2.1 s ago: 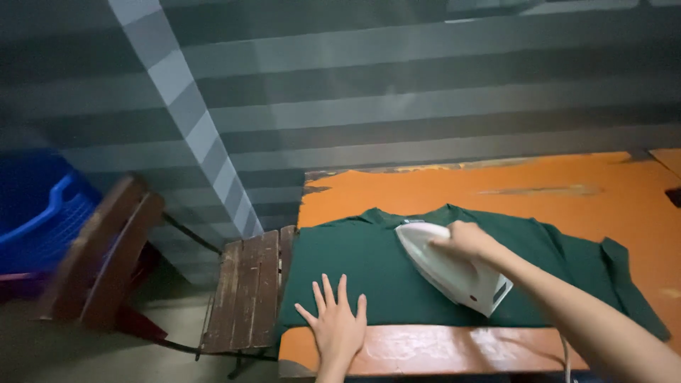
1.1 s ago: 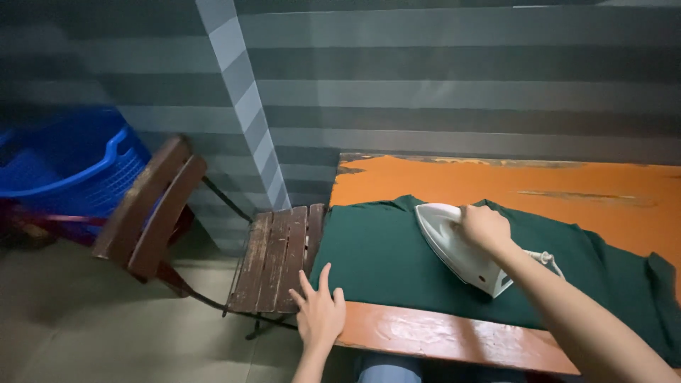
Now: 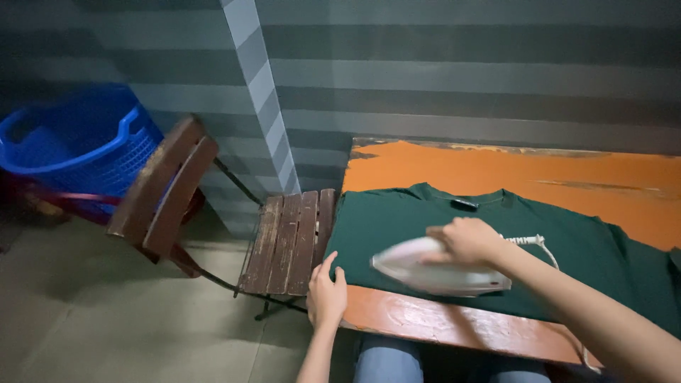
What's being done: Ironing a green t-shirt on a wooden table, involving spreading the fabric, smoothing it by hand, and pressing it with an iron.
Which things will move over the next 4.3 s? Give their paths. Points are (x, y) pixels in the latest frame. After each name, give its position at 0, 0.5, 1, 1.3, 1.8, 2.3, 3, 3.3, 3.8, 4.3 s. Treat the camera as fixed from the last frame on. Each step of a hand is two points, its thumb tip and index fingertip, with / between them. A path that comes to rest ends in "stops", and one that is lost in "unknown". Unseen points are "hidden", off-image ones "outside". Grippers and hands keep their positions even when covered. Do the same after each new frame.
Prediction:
white iron: (442, 268) (432, 254) (424, 231) (410, 255) (397, 241) (392, 248) (428, 286) (611, 318) outside outside
left hand: (336, 269)/(336, 253) (334, 272)/(336, 254) (332, 273)/(334, 255) (332, 272)/(333, 255) (328, 270)/(332, 255) (319, 274)/(311, 261) (322, 278)/(313, 259) (326, 275)/(313, 260) (347, 272)/(332, 262) (355, 273)/(339, 262)
right hand: (420, 263)/(431, 240) (409, 248)/(423, 229) (401, 196)/(424, 204) (382, 248)/(397, 229) (370, 229)/(394, 219) (367, 238)/(386, 223) (416, 284)/(424, 261) (587, 298)/(622, 291) outside outside

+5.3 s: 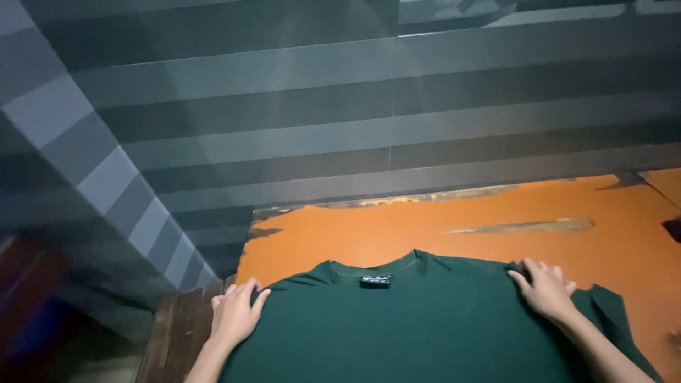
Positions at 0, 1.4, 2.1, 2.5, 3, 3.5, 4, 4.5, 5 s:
green t-shirt: (394, 330) (401, 256) (403, 338) (394, 333) stops
left hand: (267, 289)/(260, 297) (237, 251)/(234, 247) outside outside/(313, 373) outside outside outside outside outside
right hand: (511, 271)/(520, 278) (593, 231)/(592, 227) outside outside/(511, 382) outside outside outside outside (589, 379)/outside

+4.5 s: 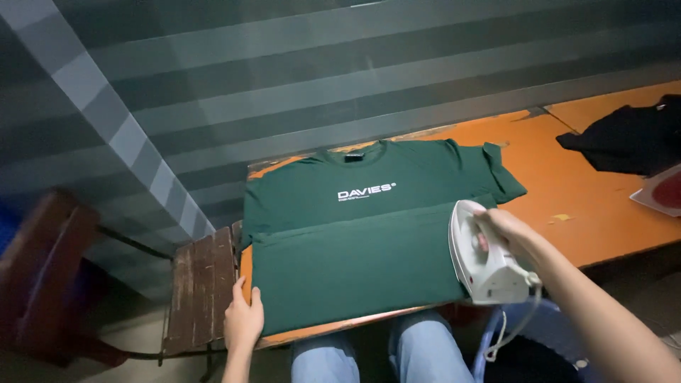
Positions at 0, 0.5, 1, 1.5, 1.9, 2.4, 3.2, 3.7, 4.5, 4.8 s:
white iron: (486, 255) (486, 249) (491, 248) (513, 273) (504, 248) (523, 274) (471, 270) (479, 252) (497, 253) (501, 251)
right hand: (476, 211)/(484, 240) (479, 205)/(479, 228) (481, 212)/(484, 229) (500, 232)/(501, 255) (498, 209)/(499, 230) (505, 241)/(512, 258) (437, 231)/(460, 247) (440, 212)/(472, 241) (471, 207)/(490, 220) (472, 209)/(491, 222)

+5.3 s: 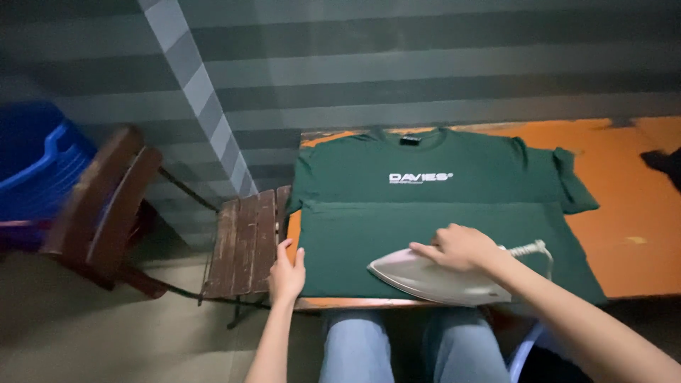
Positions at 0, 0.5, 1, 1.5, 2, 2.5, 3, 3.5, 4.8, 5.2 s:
white iron: (442, 277) (403, 279) (369, 282) (390, 286) (409, 269) (383, 267) (430, 250) (362, 237) outside outside
left hand: (300, 250)/(292, 243) (300, 250)/(297, 239) (273, 247)/(280, 238) (298, 265)/(292, 250) (281, 267)/(284, 246) (282, 272)/(295, 245) (288, 266)/(302, 253) (303, 266)/(302, 254) (350, 247)/(354, 240) (356, 225)/(360, 216)
right hand: (410, 249)/(438, 266) (370, 253)/(403, 265) (333, 258)/(368, 268) (357, 254)/(390, 272) (381, 236)/(409, 258) (350, 231)/(381, 246) (403, 212)/(435, 237) (335, 197)/(360, 209) outside outside

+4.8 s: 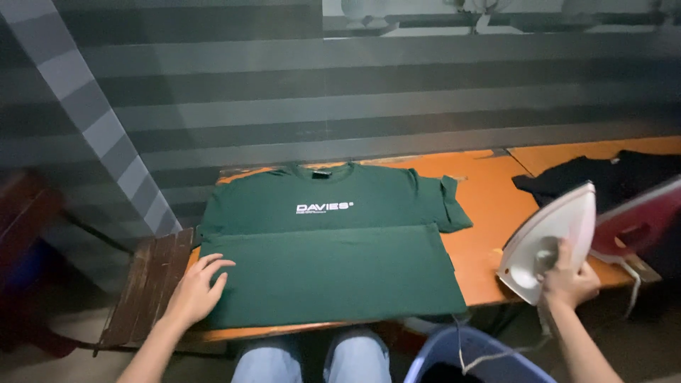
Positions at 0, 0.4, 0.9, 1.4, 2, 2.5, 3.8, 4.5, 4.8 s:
white iron: (548, 245) (543, 231) (534, 237) stops
green t-shirt: (328, 243) (328, 243) (328, 243) (328, 242) (314, 272) (317, 266) (306, 252) stops
left hand: (224, 274)/(233, 268) (238, 252)/(245, 245) (210, 247)/(215, 239) (209, 247)/(204, 247) (165, 343)/(180, 347) (194, 291)/(180, 301) (406, 202)/(407, 193) (410, 231)/(394, 206) (409, 256)/(417, 240)
right hand: (562, 238)/(555, 265) (555, 239)/(549, 250) (496, 254)/(502, 257) (437, 235)/(438, 237) (460, 314)/(457, 313) (425, 285)/(423, 286) (428, 214)/(444, 214) (417, 229)/(432, 215) (448, 267)/(459, 243)

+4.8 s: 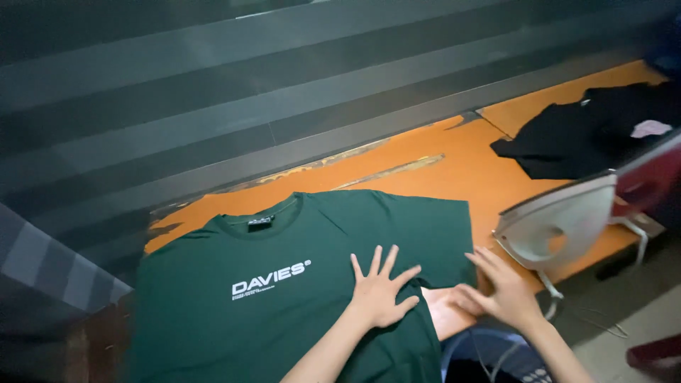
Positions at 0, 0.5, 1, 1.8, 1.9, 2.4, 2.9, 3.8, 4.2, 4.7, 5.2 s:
white iron: (553, 223) (552, 219) (446, 258) (441, 262) (438, 255) (445, 264) (456, 272) (473, 245) (474, 228) (420, 226) (431, 235)
left hand: (419, 298)/(420, 268) (418, 296)/(417, 274) (405, 298)/(408, 285) (402, 292)/(408, 282) (403, 292)/(408, 283) (401, 291)/(404, 287) (401, 291)/(405, 286) (401, 294)/(402, 287) (405, 293)/(407, 285) stops
right hand: (463, 289)/(468, 256) (547, 244)/(559, 245) (427, 221)/(447, 241) (413, 220)/(436, 235) (411, 214)/(435, 236) (419, 222)/(443, 234) (429, 228)/(450, 240) (449, 201)/(473, 213) (444, 189)/(470, 198) (393, 189)/(415, 202) (405, 198)/(427, 215)

